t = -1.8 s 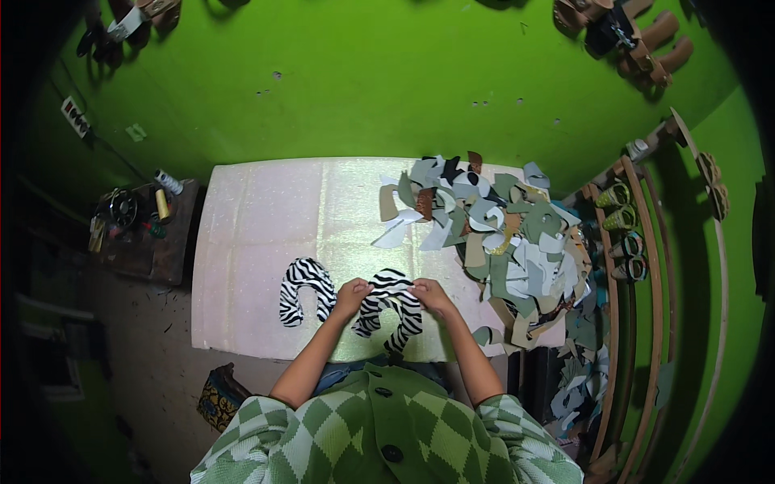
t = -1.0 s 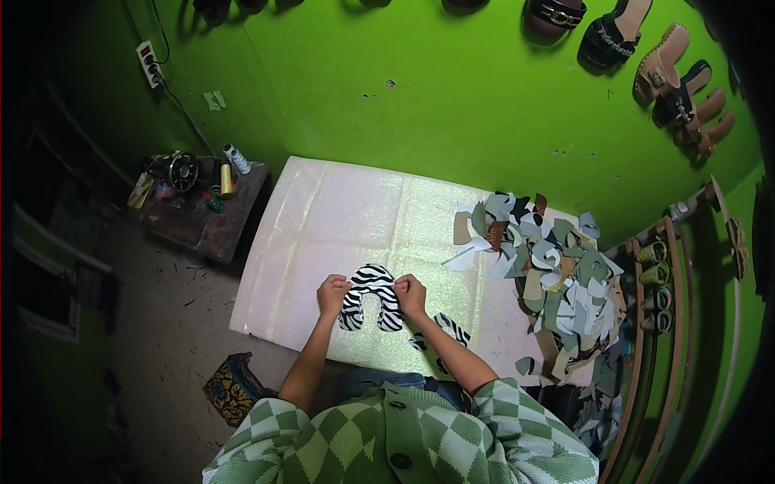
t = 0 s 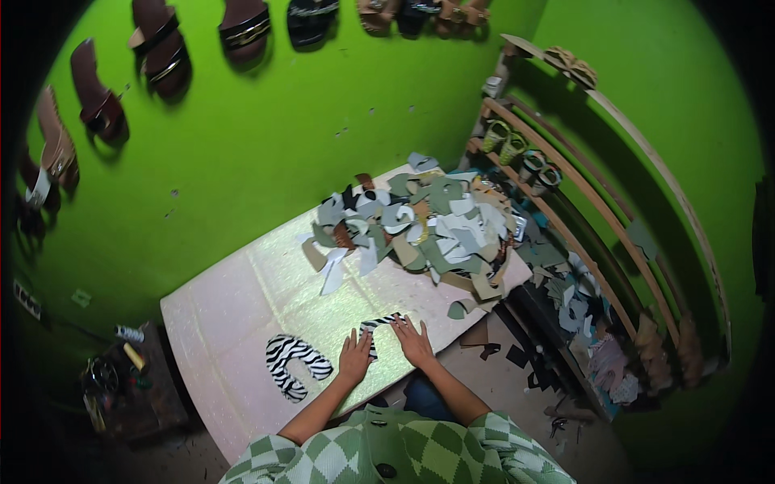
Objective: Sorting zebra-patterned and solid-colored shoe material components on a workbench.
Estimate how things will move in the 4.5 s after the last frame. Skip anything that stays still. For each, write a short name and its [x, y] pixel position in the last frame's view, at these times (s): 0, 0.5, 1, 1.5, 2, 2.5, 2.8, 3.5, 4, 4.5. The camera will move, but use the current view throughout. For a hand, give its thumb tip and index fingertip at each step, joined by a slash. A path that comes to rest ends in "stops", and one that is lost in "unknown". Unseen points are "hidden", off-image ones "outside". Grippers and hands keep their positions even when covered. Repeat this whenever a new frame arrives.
zebra-patterned U-shaped piece: [380, 322] [403, 315] [403, 315] [403, 315] [403, 315] hidden hidden hidden hidden hidden
zebra-patterned U-shaped piece: hidden hidden [455, 270] [402, 282] [377, 307] [381, 315] stops
left hand: [372, 360]/[369, 335] [410, 310]/[408, 291] [448, 267]/[446, 262] [384, 283]/[381, 279] [363, 311]/[361, 309] [365, 321]/[360, 318] [365, 321]/[357, 319] [365, 324]/[359, 321] [372, 323]/[370, 319] [381, 337]/[374, 319]
right hand: [403, 339]/[393, 322] [456, 285]/[463, 269] [457, 265]/[456, 261] [459, 259]/[460, 245] [392, 308]/[391, 308] [394, 313]/[399, 309] [394, 313]/[399, 309] [394, 315]/[401, 311] [398, 318]/[394, 315] [395, 325]/[380, 316]

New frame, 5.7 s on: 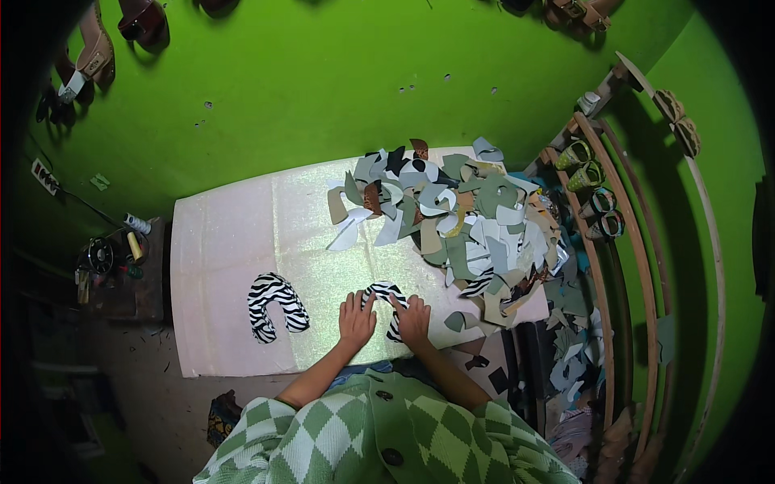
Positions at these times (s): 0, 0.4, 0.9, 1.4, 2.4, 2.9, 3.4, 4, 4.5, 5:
zebra-patterned U-shaped piece: [384, 292] [383, 292] [383, 291] [381, 292] [383, 293] [381, 294] [381, 298] [383, 297] [358, 288] [284, 288]
left hand: [375, 315]/[373, 295] [368, 313]/[362, 294] [375, 311]/[370, 293] [371, 299]/[356, 289] [368, 311]/[375, 296] [369, 309]/[368, 298] [368, 294]/[355, 287] [364, 292]/[359, 293] [344, 291]/[341, 292] [268, 295]/[272, 289]
right hand: [402, 311]/[393, 296] [408, 315]/[402, 298] [409, 316]/[400, 298] [402, 310]/[411, 290] [398, 308]/[388, 295] [403, 308]/[392, 296] [394, 309]/[403, 301] [397, 305]/[401, 303] [377, 285]/[375, 281] [299, 284]/[299, 278]

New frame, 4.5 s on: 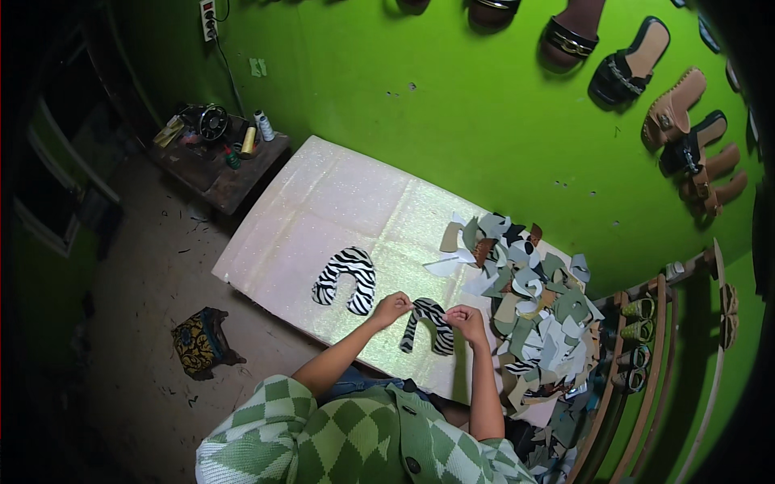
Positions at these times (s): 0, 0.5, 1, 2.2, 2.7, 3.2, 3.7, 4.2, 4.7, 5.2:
zebra-patterned U-shaped piece: [427, 311] [375, 270] [366, 269] [360, 262] stops
left hand: [413, 306]/[408, 306] [355, 267]/[359, 265] [347, 270]/[351, 262] [348, 271]/[350, 253] [347, 295]/[350, 270] [366, 278]/[370, 264] [479, 351]/[485, 339] [513, 372]/[526, 349] [524, 364]/[532, 338] [512, 343]/[526, 331]
right hand: [444, 319]/[445, 314] [392, 277]/[394, 272] [384, 278]/[383, 270] [369, 280]/[370, 265] [352, 295]/[361, 274] [437, 307]/[439, 294] [524, 384]/[541, 380] [526, 373]/[541, 366] [538, 348]/[554, 340] [526, 391]/[537, 372]

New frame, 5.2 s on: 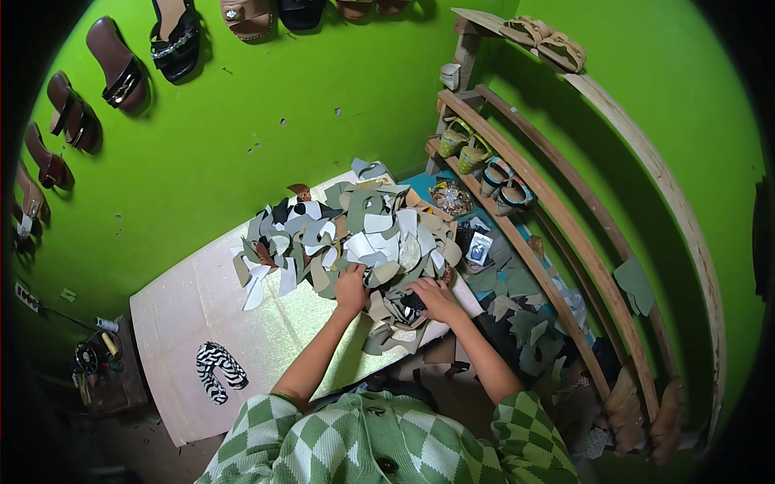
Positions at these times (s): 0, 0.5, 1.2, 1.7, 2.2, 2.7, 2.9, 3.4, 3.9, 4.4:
bunch of light grey cut pieces: hidden hidden hidden hidden hidden [390, 268] [378, 268] [344, 262] [309, 274] [347, 304]
left hand: [365, 287]/[364, 269] [399, 294]/[372, 270] [384, 287]/[371, 267] [379, 285]/[370, 264] [373, 280]/[365, 267] [360, 269]/[370, 266] [377, 272]/[380, 271] [347, 258]/[346, 258] [301, 273]/[306, 271] [329, 293]/[338, 297]
right hand: [423, 308]/[410, 288] [414, 280]/[407, 270] [420, 290]/[409, 284] [427, 247]/[423, 242] [424, 288]/[413, 283] [406, 282]/[411, 280] [392, 279]/[401, 278] [427, 310]/[420, 308] [424, 310]/[428, 293] [362, 299]/[366, 293]

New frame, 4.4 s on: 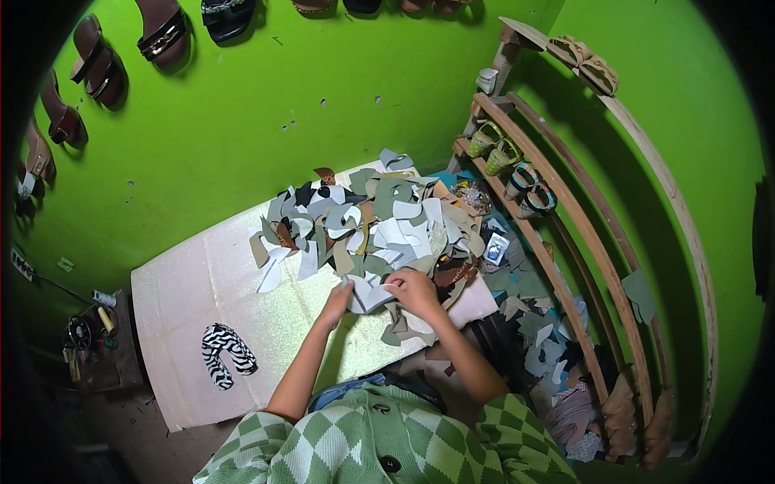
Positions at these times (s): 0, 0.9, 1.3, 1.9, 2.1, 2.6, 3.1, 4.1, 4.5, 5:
bunch of light grey cut pieces: [368, 293] [382, 270] hidden hidden hidden hidden hidden hidden hidden hidden
zebra-patterned U-shaped piece: hidden hidden hidden [375, 235] [380, 253] [380, 252] [317, 257] [296, 342] [291, 328] [293, 331]
zebra-patterned curved piece: hidden hidden [375, 223] [375, 223] [375, 223] [384, 255] [413, 247] [233, 326] hidden hidden
left hand: [349, 281]/[357, 286] [351, 329]/[346, 306] [351, 288]/[348, 273] [356, 255]/[361, 256] [366, 251]/[367, 251] [363, 256]/[362, 250] [308, 272]/[307, 266] [286, 358]/[276, 351] [279, 336]/[278, 337] [279, 345]/[278, 348]
right hand: [387, 288]/[390, 282] [410, 283]/[400, 266] [422, 229]/[431, 231] [438, 259]/[434, 252] [455, 272]/[441, 268] [412, 262]/[411, 236] [432, 252]/[437, 228] [313, 310]/[314, 302] [301, 325]/[300, 311] [305, 325]/[308, 316]

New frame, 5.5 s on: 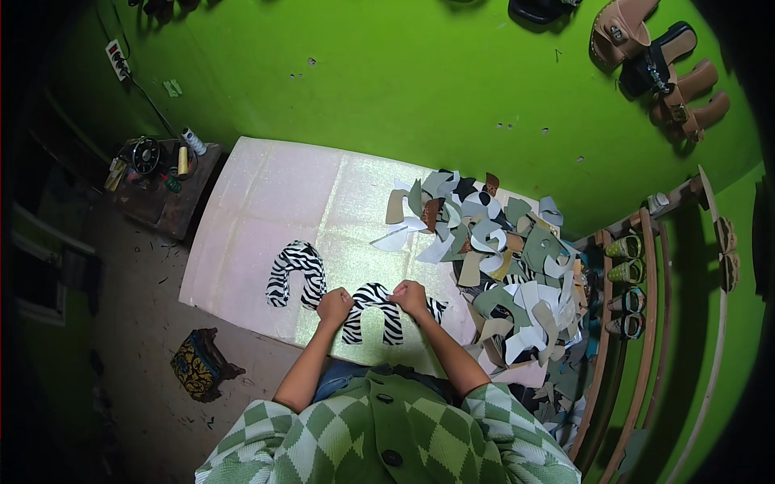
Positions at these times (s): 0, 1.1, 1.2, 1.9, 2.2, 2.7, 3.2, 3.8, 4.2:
zebra-patterned U-shaped piece: [373, 296] [371, 295] [372, 295] [374, 296] [375, 295] [373, 294] [373, 296] [371, 302] [344, 283]
left hand: [350, 301]/[347, 301] [354, 313]/[356, 299] [355, 316]/[358, 300] [359, 322]/[360, 299] [367, 320]/[365, 298] [369, 317]/[367, 298] [355, 318]/[350, 299] [355, 312]/[348, 303] [322, 288]/[322, 285]
right hand: [386, 298]/[396, 294] [387, 312]/[381, 299] [386, 313]/[380, 299] [406, 315]/[396, 301] [404, 314]/[397, 300] [390, 316]/[384, 302] [404, 313]/[396, 304] [386, 312]/[393, 304] [363, 289]/[366, 287]

